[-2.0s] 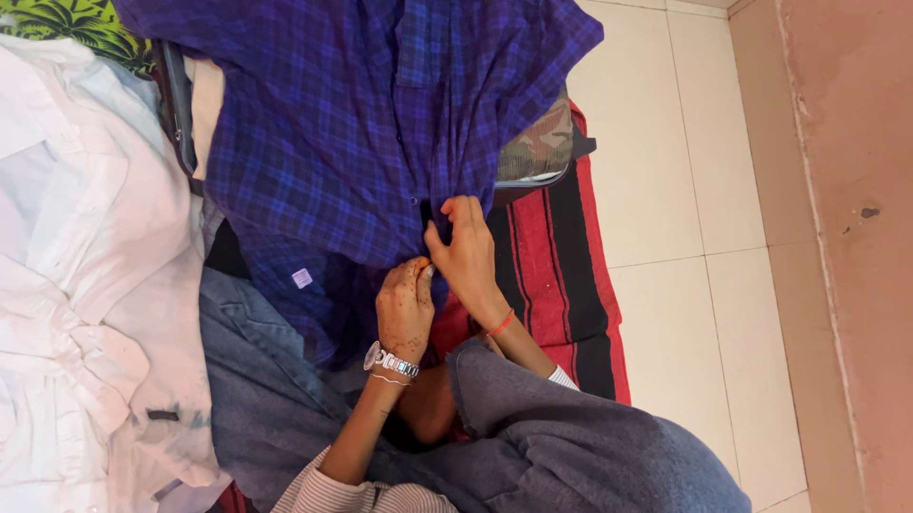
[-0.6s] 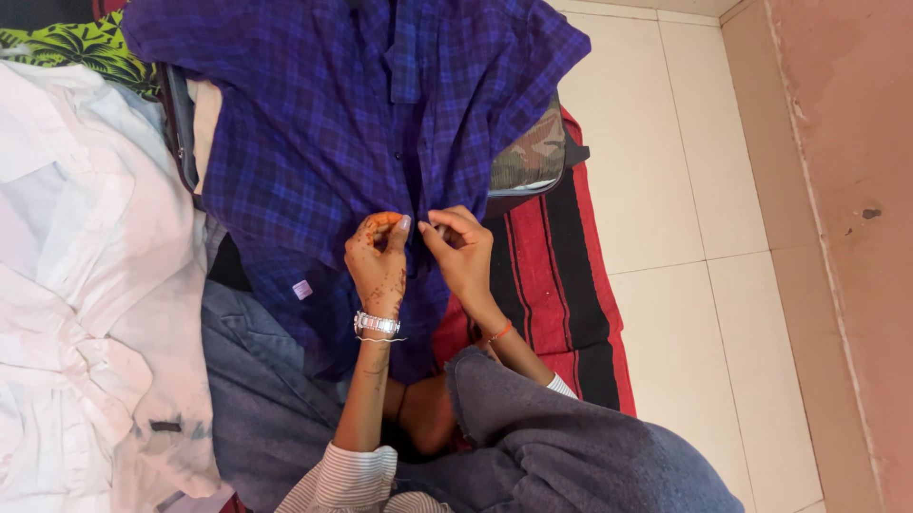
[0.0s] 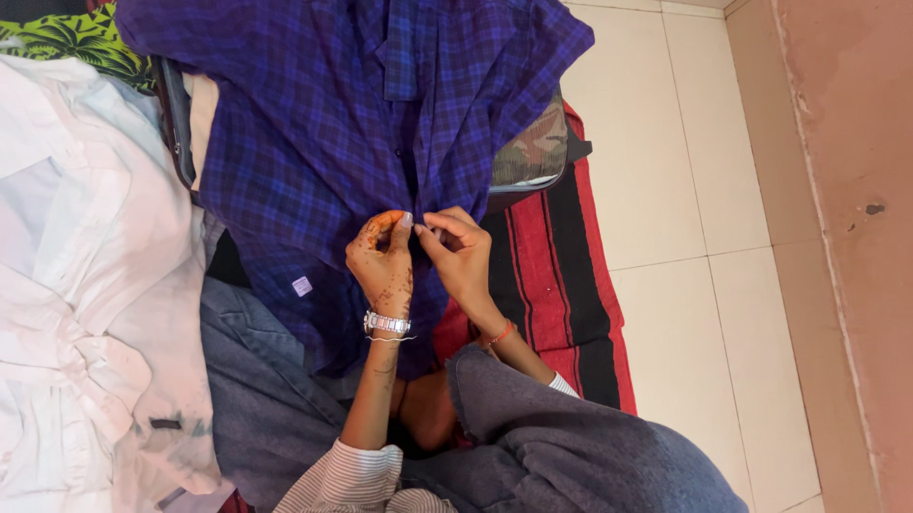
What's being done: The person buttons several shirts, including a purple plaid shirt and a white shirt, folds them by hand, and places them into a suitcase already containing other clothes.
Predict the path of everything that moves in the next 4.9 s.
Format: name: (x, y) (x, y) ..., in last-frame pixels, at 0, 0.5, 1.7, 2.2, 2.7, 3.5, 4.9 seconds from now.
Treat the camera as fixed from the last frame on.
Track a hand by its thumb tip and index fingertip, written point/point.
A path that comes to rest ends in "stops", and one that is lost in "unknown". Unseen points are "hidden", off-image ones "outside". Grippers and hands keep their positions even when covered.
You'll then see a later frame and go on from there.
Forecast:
purple plaid shirt: (364, 143) (368, 145) (366, 150) (366, 148) (364, 146) (371, 164) (372, 168)
left hand: (406, 213)/(403, 213) (405, 214)/(400, 208) (413, 208)/(409, 210) (408, 211)/(406, 211) (404, 216)/(403, 218) (432, 269)/(429, 268) (417, 214)/(410, 210)
right hand: (419, 230)/(420, 217) (428, 223)/(421, 218) (418, 224)/(423, 217) (421, 222)/(420, 220) (423, 226)/(420, 229) (423, 228)/(433, 212) (431, 214)/(437, 205)

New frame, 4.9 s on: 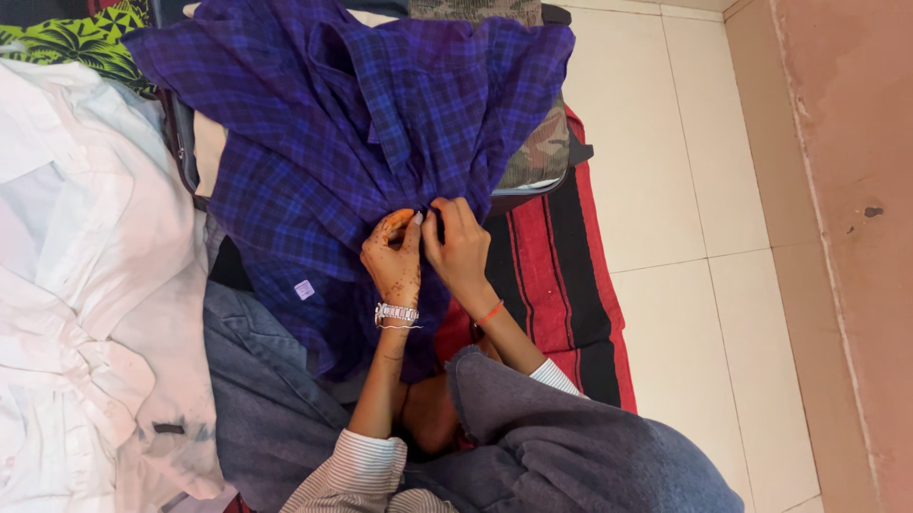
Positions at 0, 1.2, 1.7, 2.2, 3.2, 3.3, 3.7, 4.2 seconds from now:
left hand: (416, 214)/(410, 210) (417, 227)/(412, 224) (417, 227)/(412, 224) (414, 222)/(409, 223) (409, 229)/(413, 238) (413, 230)/(414, 241) (425, 242)/(421, 249) (432, 251)/(424, 259)
right hand: (430, 213)/(436, 205) (430, 229)/(427, 219) (430, 225)/(427, 222) (418, 232)/(421, 228) (430, 233)/(428, 234) (431, 220)/(432, 220) (407, 202)/(406, 160) (456, 164)/(462, 172)

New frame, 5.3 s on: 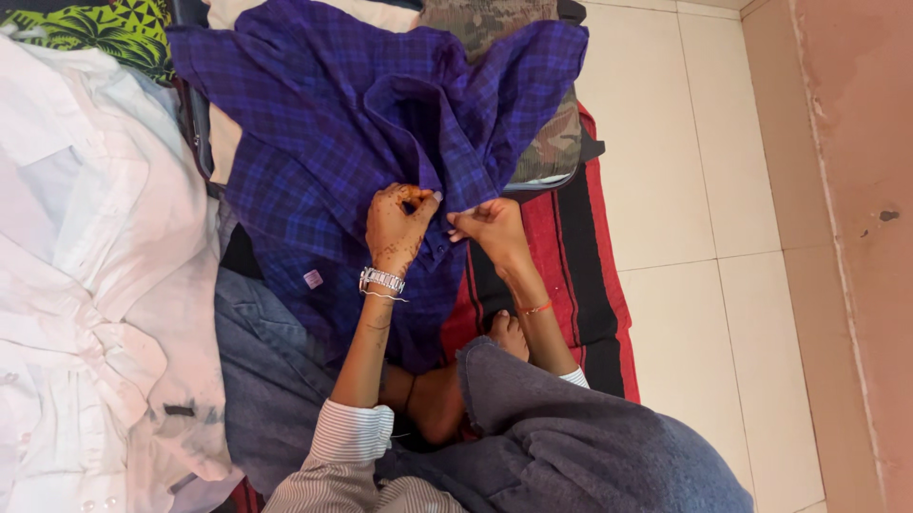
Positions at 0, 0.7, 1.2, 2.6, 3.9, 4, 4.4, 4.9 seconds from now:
left hand: (439, 194)/(429, 196) (437, 195)/(429, 202) (432, 197)/(429, 202) (439, 201)/(431, 208) (430, 214)/(424, 213) (428, 225)/(421, 224) (430, 243)/(422, 240) (393, 212)/(344, 188)
right hand: (454, 216)/(453, 215) (460, 203)/(468, 210) (442, 208)/(450, 218) (442, 207)/(440, 206) (457, 211)/(469, 177) (457, 211)/(475, 167) (444, 190)/(456, 172) (471, 216)/(475, 190)

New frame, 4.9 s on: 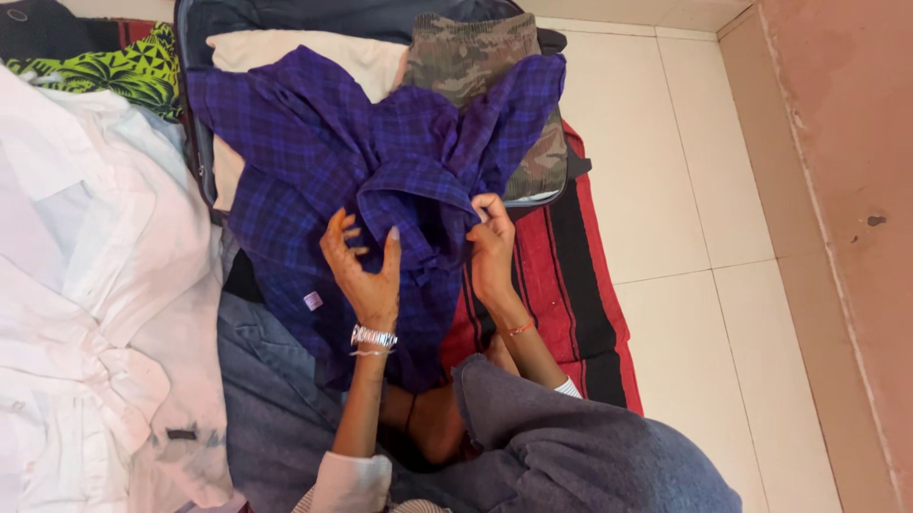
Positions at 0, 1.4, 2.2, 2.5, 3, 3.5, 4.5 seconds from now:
purple plaid shirt: (371, 208) (379, 216) (378, 216) (377, 214) (379, 215) (388, 215) (395, 232)
left hand: (391, 231)/(343, 210) (408, 212)/(396, 207) (401, 219)/(393, 197) (431, 238)/(395, 201) (393, 241)/(376, 210) (375, 246)/(341, 230) (328, 134)/(318, 128)
right hand: (466, 233)/(469, 208) (493, 193)/(470, 194) (502, 211)/(482, 184) (491, 214)/(481, 183) (441, 244)/(481, 191) (496, 231)/(546, 202) (501, 140)/(510, 99)

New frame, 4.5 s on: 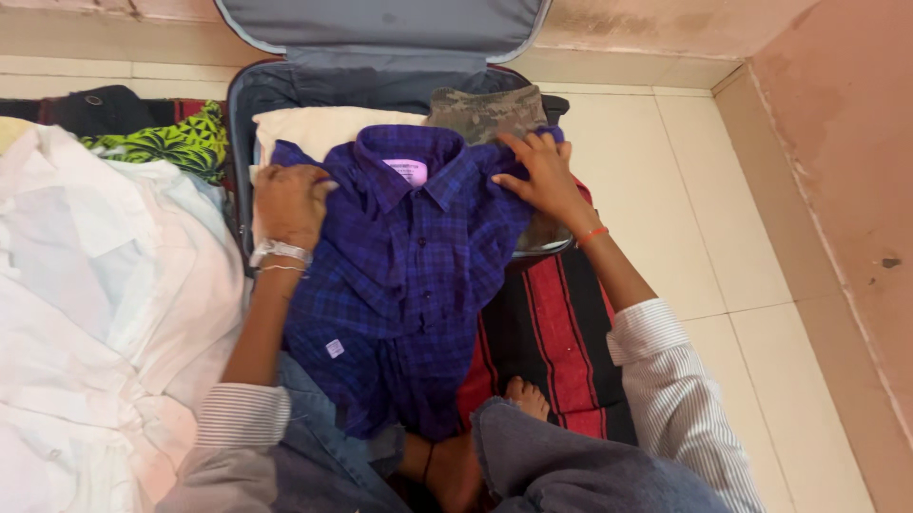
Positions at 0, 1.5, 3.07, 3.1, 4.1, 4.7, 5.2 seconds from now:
purple plaid shirt: (399, 271) (543, 106) (368, 207) (369, 210) (365, 166) (374, 242) (378, 208)
left hand: (334, 183)/(325, 179) outside (336, 406)/(338, 397) (351, 413)/(354, 404) (152, 255)/(139, 231) (12, 503)/outside (73, 362)/(13, 361)
right hand: (496, 181)/(503, 144) outside (574, 287)/(557, 282) (579, 286)/(562, 283) (637, 172)/(636, 164) (683, 270)/(674, 253) (646, 233)/(637, 223)

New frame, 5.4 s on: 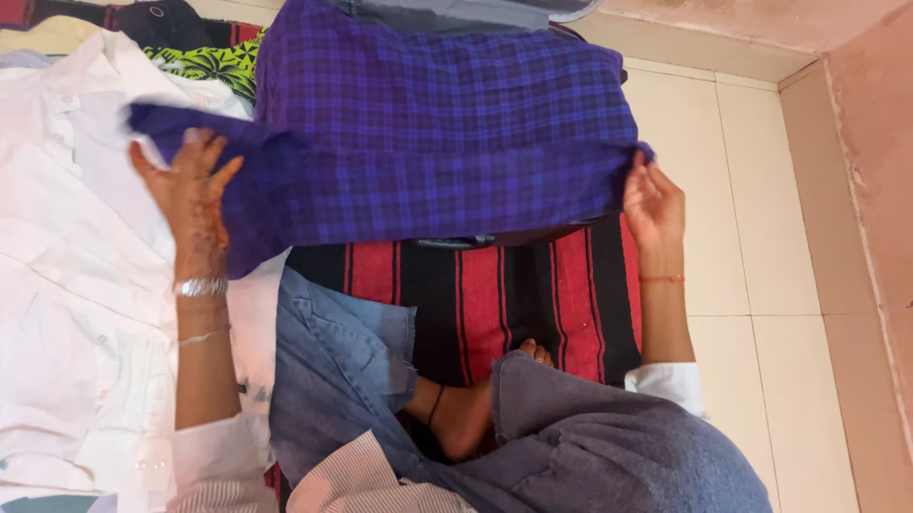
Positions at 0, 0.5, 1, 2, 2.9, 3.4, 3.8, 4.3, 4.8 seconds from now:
purple plaid shirt: (428, 143) (432, 146) (433, 124) (433, 160) (430, 161) (459, 166) (462, 168) (442, 170) (427, 186)
left hand: (194, 144)/(140, 148) (262, 255)/(288, 260) (182, 148)/(136, 141) (211, 206)/(188, 181) (184, 233)/(152, 215) outside (340, 5)/outside (274, 80)/(247, 65) (293, 164)/(279, 150)
right hand: (656, 164)/(650, 156) (610, 224)/(610, 228) (676, 181)/(675, 184) (648, 257)/(652, 249) (652, 252)/(654, 233) (638, 101)/(653, 57) (618, 111)/(634, 91) (675, 133)/(669, 116) (637, 199)/(631, 171)

